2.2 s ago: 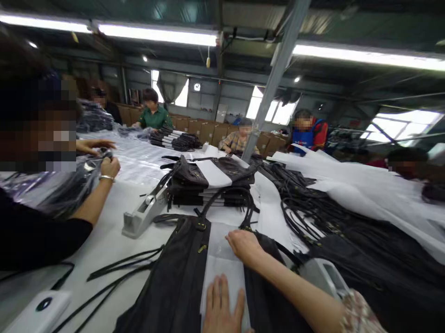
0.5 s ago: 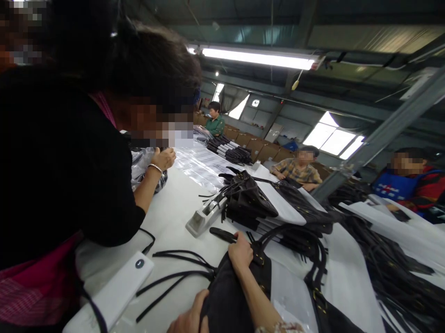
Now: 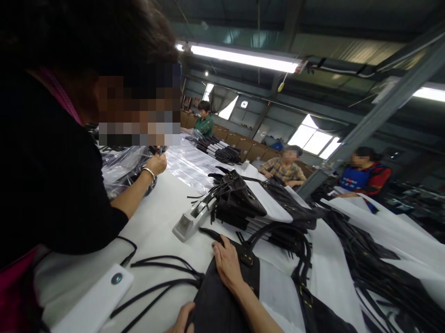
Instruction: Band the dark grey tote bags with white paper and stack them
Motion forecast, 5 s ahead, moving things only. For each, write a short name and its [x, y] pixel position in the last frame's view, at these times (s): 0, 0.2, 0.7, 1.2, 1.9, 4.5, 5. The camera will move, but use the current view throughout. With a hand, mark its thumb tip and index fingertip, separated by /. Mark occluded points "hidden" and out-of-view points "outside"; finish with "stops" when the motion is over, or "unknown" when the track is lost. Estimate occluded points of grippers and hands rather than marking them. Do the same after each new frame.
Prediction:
dark grey tote bag with white paper band: [271, 303] [272, 303] [273, 297] [270, 291] [270, 293] outside outside
right hand: [217, 246]/[213, 244] [232, 239]/[225, 233] [242, 253]/[225, 250] [242, 253]/[231, 247] [239, 253]/[230, 244] outside outside

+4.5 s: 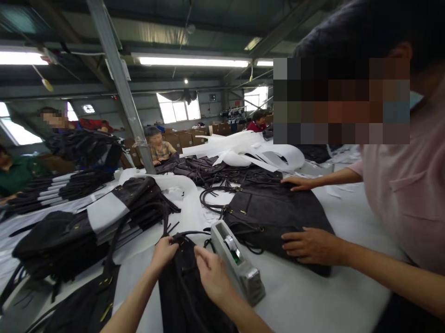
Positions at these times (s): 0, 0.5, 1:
dark grey tote bag with white paper band: [139, 301] [134, 309] [134, 329]
left hand: [178, 245]/[180, 246] [178, 239]/[184, 240] [176, 267]/[175, 255]
right hand: [199, 256]/[190, 250] [189, 251]/[188, 230] [225, 280]/[209, 284]

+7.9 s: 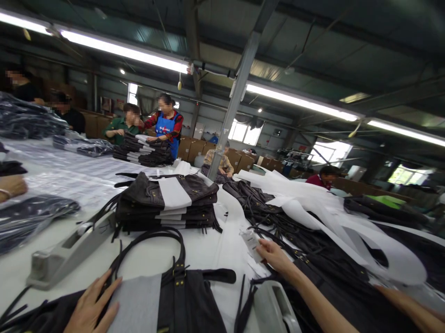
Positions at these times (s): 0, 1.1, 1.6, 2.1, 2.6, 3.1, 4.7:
dark grey tote bag with white paper band: [143, 310] outside stops
white hang tag with string: [252, 243] outside outside hidden hidden hidden [138, 303]
left hand: [113, 303]/[119, 280] outside outside outside [80, 326]/outside [91, 273]/[80, 289] [96, 260]/[95, 259]
right hand: [253, 245]/[251, 248] outside outside outside outside [100, 301]/[97, 305] [91, 274]/[95, 269]

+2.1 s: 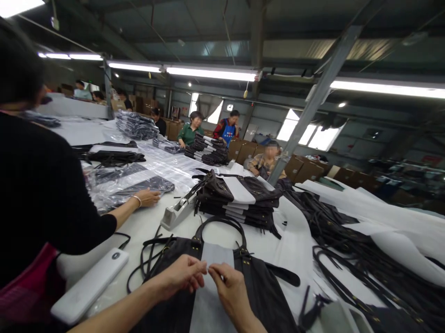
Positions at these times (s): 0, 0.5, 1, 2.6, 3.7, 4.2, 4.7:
white hang tag with string: hidden hidden hidden [223, 266] hidden [203, 246] [203, 229]
left hand: [208, 262]/[207, 275] [207, 257]/[203, 266] [200, 233]/[194, 240] [195, 227]/[194, 226] [199, 226]/[196, 232] [192, 224]/[194, 224] [192, 224]/[193, 222]
right hand: [211, 268]/[207, 273] [206, 264]/[202, 268] [210, 250]/[206, 252] [195, 234]/[195, 232] [200, 229]/[198, 236] [211, 255]/[206, 246] [207, 225]/[209, 223]

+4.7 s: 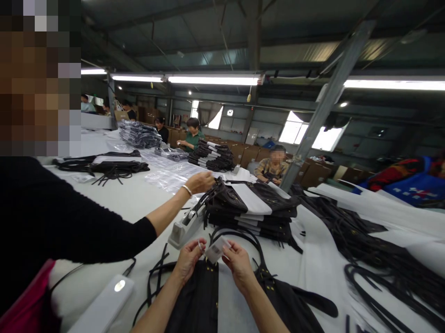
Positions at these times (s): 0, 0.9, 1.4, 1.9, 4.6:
dark grey tote bag with white paper band: [235, 310] [235, 310] [235, 310] [235, 310] [282, 159]
white hang tag with string: [217, 250] [190, 259] [199, 255] [197, 262] hidden
left hand: [203, 244]/[204, 240] [186, 256]/[185, 247] unknown
right hand: [222, 246]/[223, 242] [242, 263]/[238, 258] [208, 259]/[203, 260] [208, 251]/[205, 254] [366, 160]/[356, 154]

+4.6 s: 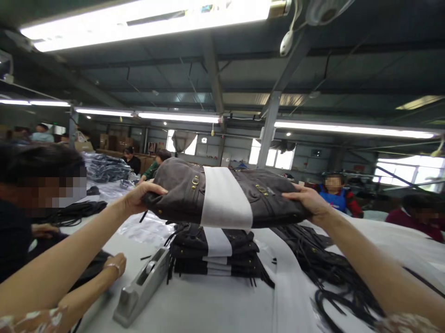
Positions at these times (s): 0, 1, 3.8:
dark grey tote bag with white paper band: [226, 194] [212, 233] [214, 213]
left hand: [164, 191]/[171, 184] [181, 237]/[184, 228] [188, 203]/[186, 203]
right hand: [282, 192]/[279, 186] [247, 238]/[245, 235] unknown

